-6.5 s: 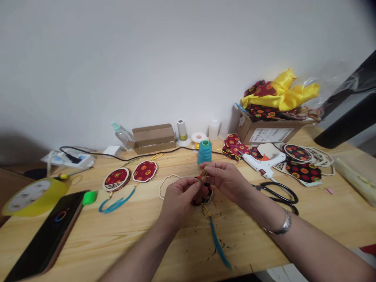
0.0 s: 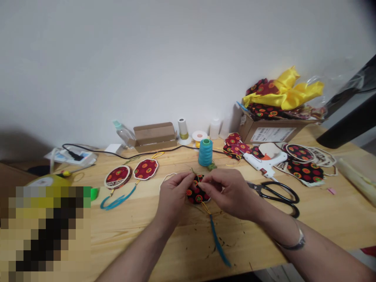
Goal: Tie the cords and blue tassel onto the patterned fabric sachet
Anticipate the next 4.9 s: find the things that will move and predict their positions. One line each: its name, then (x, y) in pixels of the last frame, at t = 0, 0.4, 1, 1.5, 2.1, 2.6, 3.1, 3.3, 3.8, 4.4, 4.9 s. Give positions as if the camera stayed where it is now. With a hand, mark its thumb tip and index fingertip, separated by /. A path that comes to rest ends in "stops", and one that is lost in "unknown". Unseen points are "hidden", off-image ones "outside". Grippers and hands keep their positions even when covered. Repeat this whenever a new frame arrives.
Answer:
thin olive-green cord: (196, 179) (193, 182) (199, 175) (200, 178) (202, 177) (201, 178) (204, 177) (205, 178) (209, 181) (213, 182) (215, 183)
right hand: (202, 184)/(204, 190) (204, 208)/(205, 210) (202, 172)/(199, 175) (201, 177)/(202, 177) (201, 174)/(204, 180) (201, 176)/(204, 180) (203, 170)/(208, 176) (204, 170)/(208, 176) (205, 167)/(210, 174) (210, 163)/(217, 171) (215, 159)/(222, 168)

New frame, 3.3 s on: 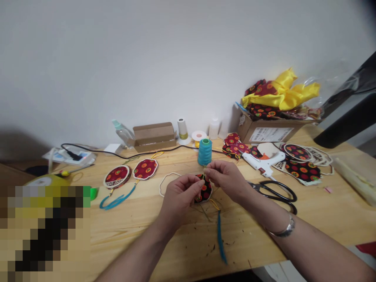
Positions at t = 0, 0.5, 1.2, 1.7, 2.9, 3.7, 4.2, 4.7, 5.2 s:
thin olive-green cord: (204, 177) (208, 180) (212, 181) (214, 182) (202, 178) (200, 175) (197, 176) (194, 179) (198, 177)
left hand: (204, 182)/(203, 186) (211, 189)/(211, 193) (210, 192)/(211, 199) (202, 213)/(207, 222) (203, 180)/(205, 184) (199, 177)/(200, 179) (198, 175)/(198, 177) (195, 174)/(194, 181) (199, 175)/(199, 180)
right hand: (203, 170)/(207, 175) (204, 167)/(209, 173) (210, 162)/(216, 170) (214, 158)/(221, 167) (200, 176)/(205, 180) (204, 170)/(210, 183) (202, 179)/(205, 187) (198, 196)/(201, 198) (196, 180)/(199, 173)

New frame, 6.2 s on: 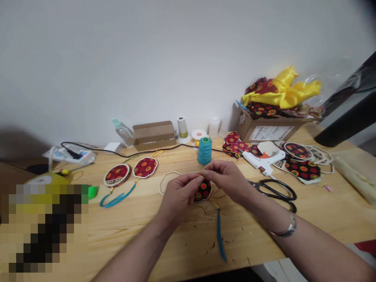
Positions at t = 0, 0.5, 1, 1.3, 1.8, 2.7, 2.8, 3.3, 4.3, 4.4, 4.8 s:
thin olive-green cord: (203, 174) (202, 174) (202, 176) (202, 173) (208, 178) (201, 176) (201, 176) (202, 178) (198, 174) (197, 176) (194, 179)
left hand: (204, 177)/(205, 179) (202, 177)/(204, 179) (203, 179)/(205, 181) (198, 175)/(201, 180) (210, 186)/(212, 191) (204, 179)/(205, 171) (204, 180)/(206, 173) (204, 180)/(206, 182) (199, 175)/(199, 175) (198, 175)/(199, 176) (196, 173)/(194, 179)
right hand: (202, 172)/(204, 176) (203, 168)/(206, 179) (202, 175)/(205, 179) (205, 171)/(208, 176) (205, 170)/(207, 176) (202, 174)/(205, 180) (202, 175)/(205, 180) (202, 176)/(205, 181) (203, 176)/(208, 185) (201, 180)/(204, 189) (199, 202)/(199, 204)

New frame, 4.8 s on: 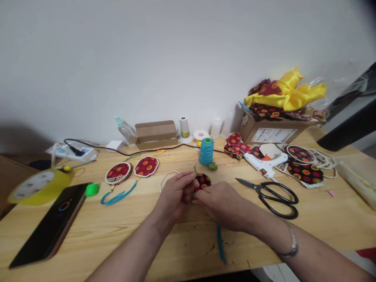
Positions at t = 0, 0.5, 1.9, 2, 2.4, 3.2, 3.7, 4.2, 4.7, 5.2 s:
thin olive-green cord: (195, 179) (199, 174) (202, 176) (203, 176) (204, 176) (210, 178) (205, 173) (204, 177) stops
left hand: (198, 173)/(195, 179) (202, 176)/(201, 179) (205, 178)/(206, 181) (205, 179)/(206, 181) (203, 177)/(206, 181) (209, 192)/(210, 194) (193, 175)/(195, 174) (205, 180)/(208, 178) (207, 183)/(208, 185) (207, 183)/(209, 185)
right hand: (200, 203)/(200, 205) (202, 173)/(203, 172) (202, 177)/(205, 178) (202, 177)/(206, 179) (204, 175)/(207, 179) (209, 165)/(211, 171) (206, 169)/(213, 175) (205, 175)/(208, 180) (205, 180)/(207, 183) (205, 179)/(208, 183)

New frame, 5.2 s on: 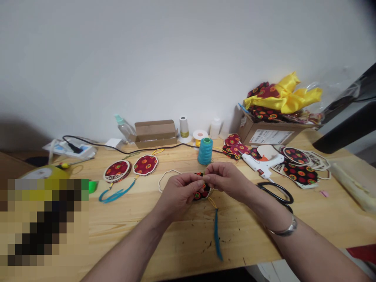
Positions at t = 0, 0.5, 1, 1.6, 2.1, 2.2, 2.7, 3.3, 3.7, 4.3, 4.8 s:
thin olive-green cord: (203, 178) (202, 176) (197, 174) (194, 178) (198, 175) (198, 175) (202, 175) (203, 176) (203, 175) (208, 179) (204, 175)
left hand: (205, 181)/(207, 183) (205, 179)/(206, 180) (198, 173)/(198, 174) (196, 171)/(193, 177) (201, 175)/(203, 176) (202, 176)/(203, 177) (203, 176)/(205, 178) (203, 178)/(205, 180) (202, 176)/(203, 177) (211, 192)/(211, 193) (205, 181)/(205, 174)
right hand: (203, 178)/(206, 182) (203, 176)/(204, 180) (202, 176)/(207, 185) (196, 199)/(202, 202) (198, 175)/(200, 174) (198, 175)/(202, 175) (201, 173)/(205, 176) (201, 174)/(203, 178) (206, 170)/(208, 177) (205, 166)/(209, 175) (202, 172)/(206, 178)

